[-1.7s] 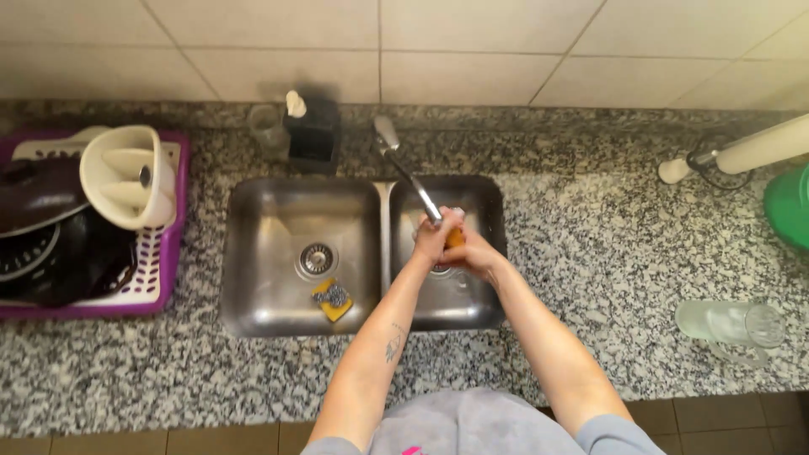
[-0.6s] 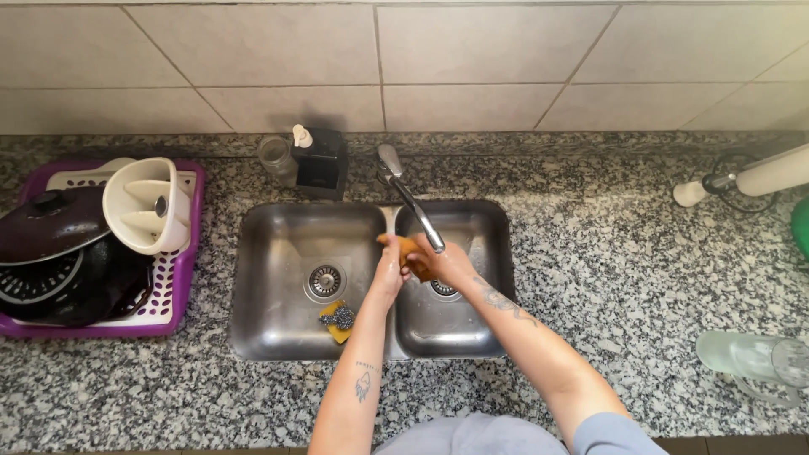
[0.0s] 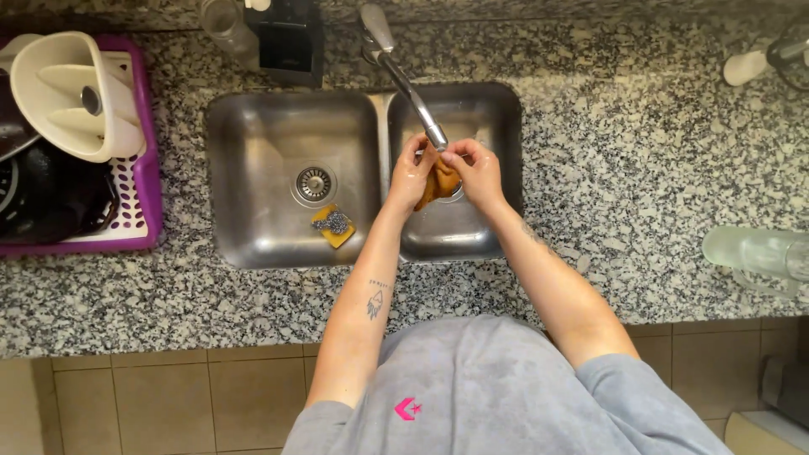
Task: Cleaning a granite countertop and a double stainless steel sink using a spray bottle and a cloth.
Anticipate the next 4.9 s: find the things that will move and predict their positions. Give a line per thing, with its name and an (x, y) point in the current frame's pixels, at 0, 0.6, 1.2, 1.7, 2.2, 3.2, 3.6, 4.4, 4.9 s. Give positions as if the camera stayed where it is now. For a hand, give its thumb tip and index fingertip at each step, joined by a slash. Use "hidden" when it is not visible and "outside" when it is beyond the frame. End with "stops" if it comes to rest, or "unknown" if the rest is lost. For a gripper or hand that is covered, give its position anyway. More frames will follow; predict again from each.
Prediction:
orange cloth: (439, 181) (434, 154) (453, 178) (469, 164) (435, 179) (457, 172) (444, 166) (466, 169) (467, 170)
left hand: (436, 143)/(433, 135) (426, 178)/(415, 146) (457, 157)/(451, 144) (431, 172)/(426, 155) (430, 165)/(430, 148) (435, 153)/(436, 149) (441, 175)/(431, 163) (458, 171)/(452, 159) (424, 159)/(421, 144)
right hand: (440, 157)/(447, 151) (466, 126)/(467, 126) (455, 153)/(457, 149) (531, 102)/(521, 104) (456, 159)/(450, 151) (490, 117)/(487, 107) (468, 136)/(461, 139) (490, 127)/(481, 134) (532, 117)/(521, 123)

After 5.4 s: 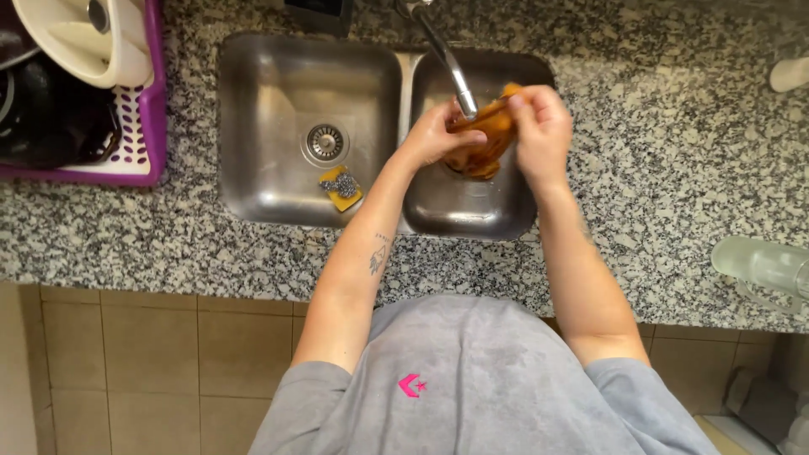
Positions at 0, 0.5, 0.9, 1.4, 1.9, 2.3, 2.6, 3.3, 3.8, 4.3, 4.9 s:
orange cloth: (484, 136) (474, 149) (469, 113) (421, 78) (404, 207) (482, 163) (451, 94) (467, 76) (515, 163) (444, 213) (465, 94)
left hand: (485, 137)/(479, 112) (475, 145)/(480, 123) (357, 182)/(356, 174) (362, 173)/(358, 177) (364, 179)/(360, 182) (360, 178)/(357, 180) stops
right hand: (520, 92)/(515, 96) (448, 160)/(456, 141) (443, 113)/(480, 89) (438, 66)/(426, 66) (418, 215)/(418, 212) (495, 135)/(498, 136) (443, 116)/(469, 99) (469, 97)/(475, 87) (514, 185)/(529, 160) (427, 210)/(438, 221) (448, 115)/(474, 92)

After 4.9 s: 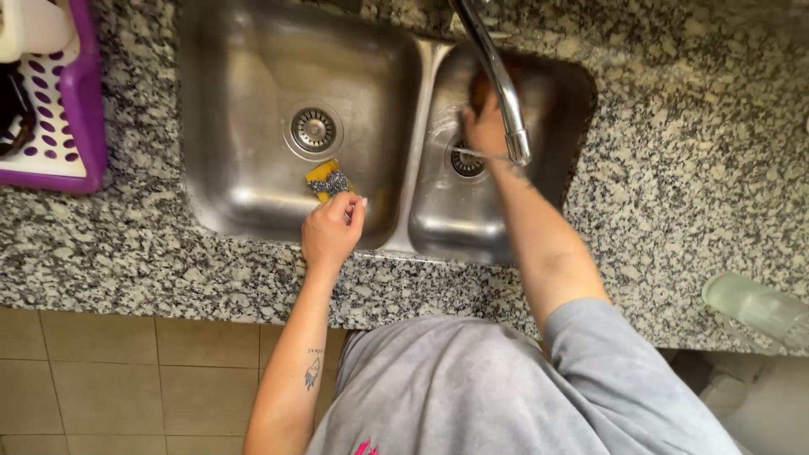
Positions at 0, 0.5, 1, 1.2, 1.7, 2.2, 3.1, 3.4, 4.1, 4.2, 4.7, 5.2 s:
orange cloth: (483, 91) (466, 218) (513, 180) (485, 210) (494, 149) (367, 118) (368, 166) (361, 148) (340, 107) stops
yellow sponge: (327, 179) (327, 179) (327, 179) (327, 179) (355, 216) hidden hidden hidden (364, 154) stops
chrome faucet spout: (496, 73) (496, 73) (496, 73) (496, 73) (496, 73) (402, 58) (408, 77) stops
left hand: (364, 202)/(360, 208) (371, 202)/(365, 206) (368, 207)/(362, 209) (363, 224)/(358, 186) (355, 232)/(335, 201) (370, 196)/(365, 184) (377, 118)/(382, 153) (344, 104)/(347, 91) outside outside outside outside
right hand: (461, 113)/(494, 90) (481, 231)/(475, 216) (519, 201)/(518, 193) (483, 233)/(484, 210) (470, 196)/(493, 178) (330, 126)/(348, 97) (342, 144)/(351, 143) (369, 114)/(362, 88) outside (359, 11)/outside (393, 2)/outside outside

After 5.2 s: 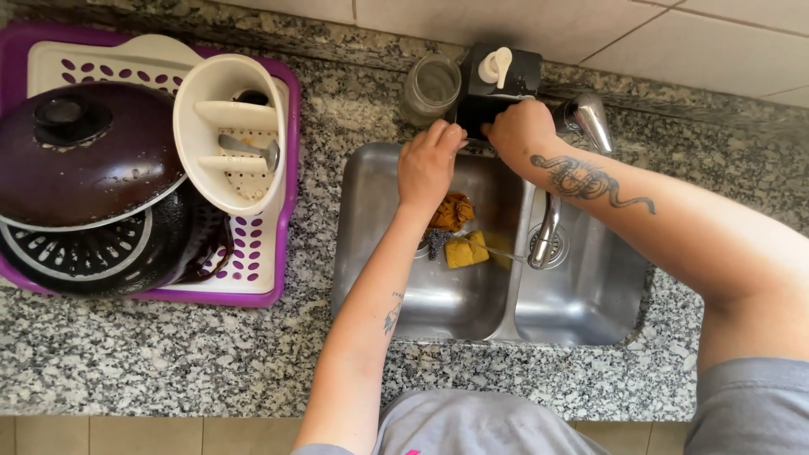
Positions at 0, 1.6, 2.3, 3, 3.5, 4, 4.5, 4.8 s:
yellow sponge: (465, 249) (465, 249) (465, 249) (492, 248) (512, 277) (444, 277) (462, 280) (462, 280)
steel wool scourer: (435, 240) (435, 240) (447, 235) (462, 229) (552, 277) (506, 256) (468, 238) (493, 257)
clear glass jar: (430, 88) (430, 88) (430, 88) (430, 88) (430, 88) (430, 88) (430, 88) (429, 130)
left hand: (461, 140)/(460, 140) (435, 263)/(433, 251) (438, 244)/(448, 215) (470, 238)/(471, 220) (523, 208)/(520, 232) (447, 268)/(439, 253) (430, 155)/(402, 122) (448, 164)/(425, 111)

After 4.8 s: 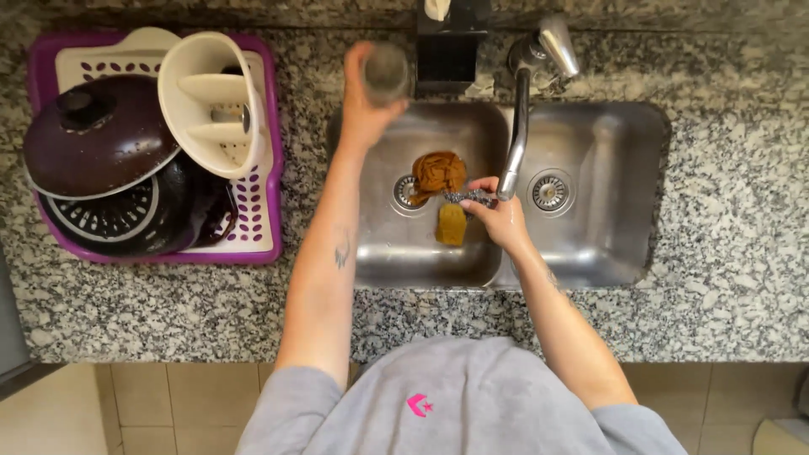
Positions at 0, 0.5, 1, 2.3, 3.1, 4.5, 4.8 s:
steel wool scourer: (470, 197) (449, 218) (432, 224) (488, 196) hidden (431, 206) hidden
clear glass jar: (384, 73) (401, 239) (428, 220) (470, 189) (409, 183) (402, 221) (431, 248)
left hand: (405, 104)/(371, 51) (372, 224)/(401, 221) (402, 209)/(446, 210) (455, 209)/(473, 160) (418, 213)/(399, 170) (415, 246)/(402, 207) (439, 274)/(449, 237)
right hand: (464, 202)/(470, 190) (439, 235)/(448, 225) (434, 244)/(429, 218) (472, 202)/(481, 193) (461, 222)/(461, 217) (425, 211)/(420, 192) (457, 288)/(464, 264)

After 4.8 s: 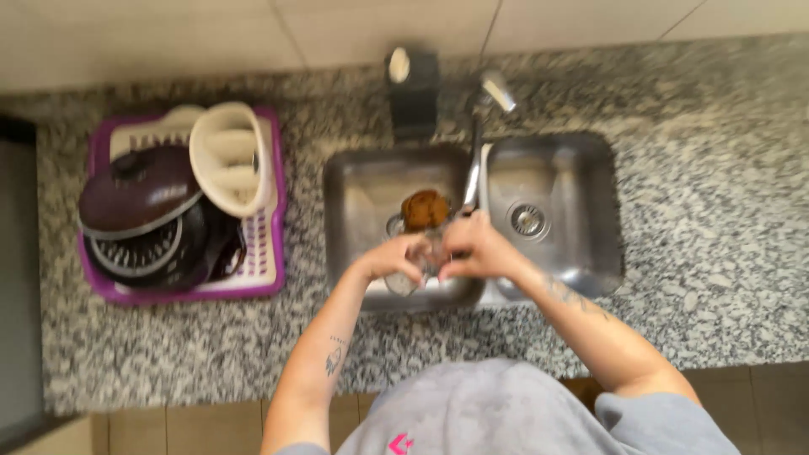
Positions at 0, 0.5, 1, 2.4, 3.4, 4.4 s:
clear glass jar: (416, 262) (440, 237) (430, 228) (434, 240) (436, 236) (431, 219)
left hand: (427, 286)/(434, 256) (434, 264)/(453, 229) (425, 252)/(433, 211) (449, 244)/(445, 236) (459, 241)/(449, 227) (412, 193)/(417, 198)
right hand: (437, 285)/(442, 265) (461, 263)/(450, 247) (429, 249)/(433, 234) (456, 206)/(446, 204) (446, 195)/(452, 208) (437, 245)/(430, 225)

